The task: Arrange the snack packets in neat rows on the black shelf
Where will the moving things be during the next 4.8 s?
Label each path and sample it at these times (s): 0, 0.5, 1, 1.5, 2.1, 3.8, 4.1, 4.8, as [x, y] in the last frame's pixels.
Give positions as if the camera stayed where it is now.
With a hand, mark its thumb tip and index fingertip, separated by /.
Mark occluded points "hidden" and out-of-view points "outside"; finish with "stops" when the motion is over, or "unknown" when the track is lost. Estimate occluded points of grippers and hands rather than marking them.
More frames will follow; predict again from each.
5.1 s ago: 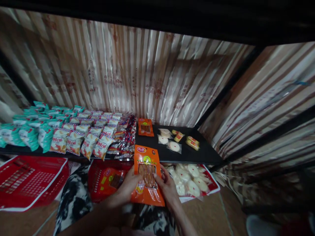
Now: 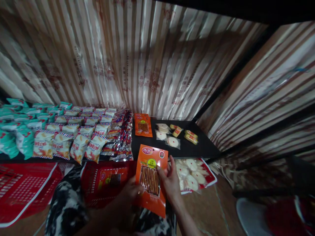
orange snack stick packet: [150, 179] [152, 150] [148, 131] [146, 130] stops
orange snack stick packet: [113, 179] hidden hidden hidden hidden hidden hidden [128, 195]
left hand: [147, 186]/[150, 177] [149, 157]/[147, 149] [146, 136]/[145, 133] [144, 135]/[144, 133] unknown
right hand: [159, 166]/[169, 156] [158, 150]/[157, 145] [154, 131]/[154, 128] [151, 129]/[152, 127] [152, 129]/[151, 128] unknown

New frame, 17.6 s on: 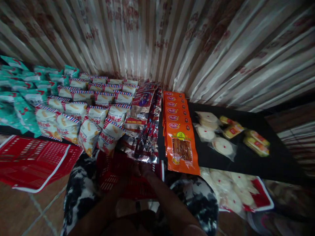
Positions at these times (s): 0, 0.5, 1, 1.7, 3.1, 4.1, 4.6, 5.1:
orange snack stick packet: hidden hidden [125, 200] [177, 233] [187, 159] [186, 158] [181, 157] [178, 155]

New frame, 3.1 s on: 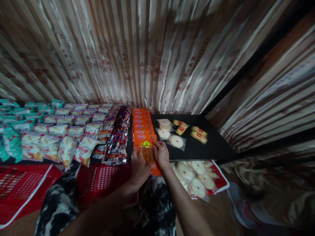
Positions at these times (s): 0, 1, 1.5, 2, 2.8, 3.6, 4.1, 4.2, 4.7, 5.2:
left hand: [145, 162]/[141, 149] [154, 150]/[149, 139] [151, 148]/[146, 139] [150, 150]/[145, 138] [150, 148]/[145, 138] [147, 148]/[148, 137] [150, 147]/[145, 138] [150, 147]/[145, 138] [150, 148]/[145, 138] [151, 149]/[145, 138]
right hand: [155, 146]/[153, 142] [154, 140]/[153, 136] [153, 140]/[151, 136] [148, 129]/[149, 126] [141, 119]/[143, 115] [131, 122]/[131, 117] [138, 118]/[138, 113] [143, 117]/[144, 113] [147, 118]/[148, 115] [152, 121]/[151, 119]

